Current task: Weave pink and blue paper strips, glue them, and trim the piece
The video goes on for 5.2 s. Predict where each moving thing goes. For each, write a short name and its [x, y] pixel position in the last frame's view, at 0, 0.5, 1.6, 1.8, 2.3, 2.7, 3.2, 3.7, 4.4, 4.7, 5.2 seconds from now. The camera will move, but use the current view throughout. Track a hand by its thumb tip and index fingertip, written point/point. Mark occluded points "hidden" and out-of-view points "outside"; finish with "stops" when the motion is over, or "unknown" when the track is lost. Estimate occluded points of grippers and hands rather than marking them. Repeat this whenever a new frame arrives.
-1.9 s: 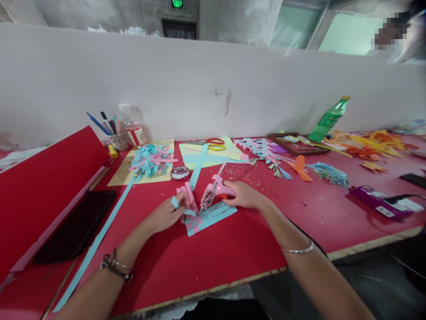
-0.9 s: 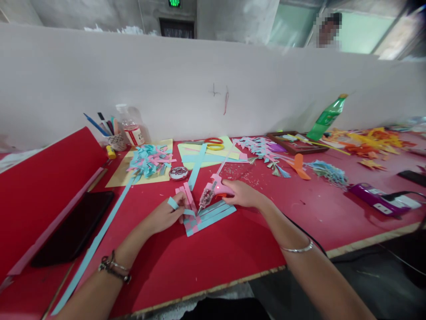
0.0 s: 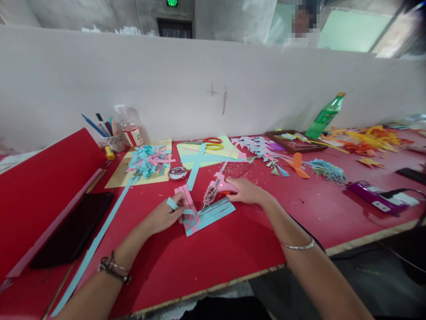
pink hot glue gun: [217, 187] [220, 185] [235, 181] [237, 180] [242, 179] [241, 174] [215, 187] [218, 186] [213, 187] [214, 188] [220, 185]
right hand: [228, 197]/[225, 190] [232, 194]/[230, 190] [247, 190]/[240, 184] [249, 190]/[240, 182] [253, 188]/[245, 182] [246, 185]/[243, 173] [223, 200]/[220, 184] [228, 195]/[227, 190] [222, 197]/[221, 191] [223, 197]/[223, 192] [230, 194]/[227, 187]

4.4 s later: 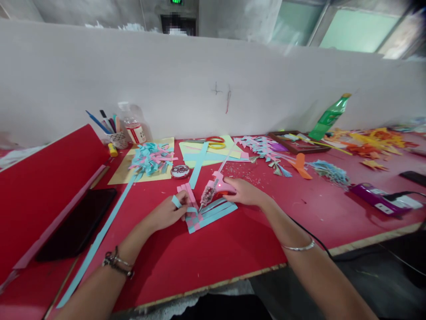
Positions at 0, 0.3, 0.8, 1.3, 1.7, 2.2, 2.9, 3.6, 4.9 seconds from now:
pink hot glue gun: [216, 186] [216, 186] [222, 184] [228, 180] [231, 180] [238, 178] [245, 176] [244, 166] [243, 172]
right hand: [224, 196]/[223, 190] [226, 195]/[225, 191] [232, 192]/[229, 186] [239, 190]/[234, 183] [242, 189]/[235, 179] [248, 187]/[242, 179] [255, 186]/[248, 177] [242, 177]/[246, 170] [213, 202]/[205, 209]

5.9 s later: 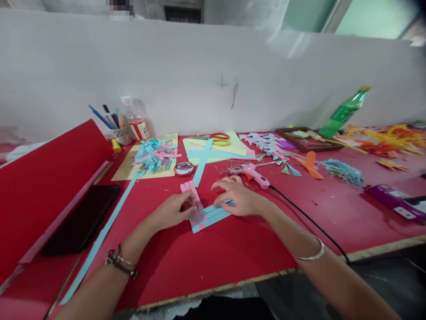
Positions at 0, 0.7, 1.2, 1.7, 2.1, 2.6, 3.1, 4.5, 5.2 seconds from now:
woven pink and blue paper strips: [202, 217] [202, 217] [203, 217] [203, 217] [203, 216] [203, 217] [200, 216] [209, 233] [204, 193]
left hand: [196, 209]/[195, 208] [195, 209]/[194, 208] [195, 208]/[195, 208] [195, 209]/[194, 208] [196, 209]/[195, 209] [195, 209]/[194, 209] [185, 197]/[187, 197] [185, 193]/[184, 188] [196, 195]/[197, 196]
right hand: [223, 204]/[216, 209] [233, 197]/[227, 205] [233, 198]/[226, 204] [238, 191]/[232, 198] [237, 193]/[235, 201] [234, 195]/[230, 202] [218, 224]/[202, 199] [219, 223]/[206, 220] [216, 194]/[214, 189]

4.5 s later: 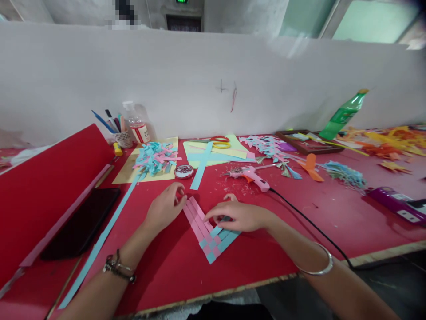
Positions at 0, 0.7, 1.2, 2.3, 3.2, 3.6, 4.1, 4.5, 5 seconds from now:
woven pink and blue paper strips: [209, 236] [204, 196] [205, 198] [199, 199] [195, 201] [195, 202] [202, 214] [203, 214] [209, 217]
left hand: [185, 196]/[184, 191] [195, 198]/[197, 199] [196, 201]/[194, 206] [193, 196]/[192, 202] [187, 192]/[184, 200] [186, 192]/[182, 200] [194, 204]/[194, 193] [194, 207]/[199, 195] [199, 217]/[204, 206]
right hand: [219, 226]/[206, 223] [216, 197]/[214, 192] [217, 190]/[216, 194] [246, 169]/[242, 166] [218, 211]/[217, 215] [219, 214]/[222, 217] [219, 203]/[230, 212] [239, 174]/[240, 183] [223, 193]/[218, 194]

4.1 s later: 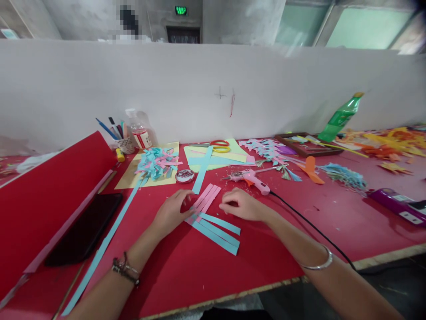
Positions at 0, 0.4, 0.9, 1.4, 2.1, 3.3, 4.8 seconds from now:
left hand: [196, 209]/[195, 198] [195, 212]/[201, 200] [201, 221]/[205, 210] [198, 226]/[206, 210] [197, 225]/[203, 197] [196, 224]/[205, 203] [201, 219]/[204, 206]
right hand: [220, 208]/[231, 216] [239, 178]/[240, 187] [224, 197]/[219, 198] [219, 218]/[210, 207] [218, 223]/[209, 210] [214, 223]/[204, 201] [214, 212]/[204, 200]

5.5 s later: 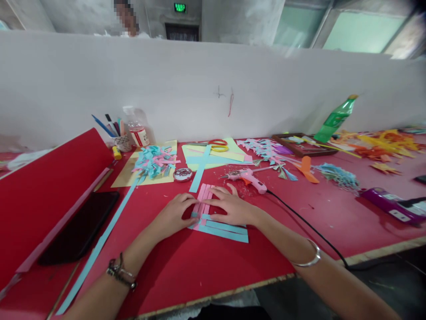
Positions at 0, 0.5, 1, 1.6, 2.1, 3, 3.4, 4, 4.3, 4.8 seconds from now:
pink hot glue gun: [248, 177] [248, 177] [248, 177] [248, 177] [248, 177] [246, 175] [249, 166] [239, 170] [241, 171] [225, 180]
left hand: [199, 218]/[202, 203] [198, 217]/[201, 202] [199, 216]/[201, 209] [198, 217]/[203, 201] [202, 222]/[200, 187] [197, 220]/[202, 220] [202, 226]/[211, 224] [195, 221]/[200, 217] [195, 221]/[196, 222] [188, 212]/[190, 216]
right hand: [211, 218]/[201, 202] [210, 214]/[201, 200] [211, 224]/[195, 208] [207, 217]/[199, 204] [205, 208]/[200, 206] [252, 185]/[251, 181] [254, 177]/[252, 169] [238, 180]/[243, 172] [238, 180]/[244, 171] [230, 191]/[232, 176]

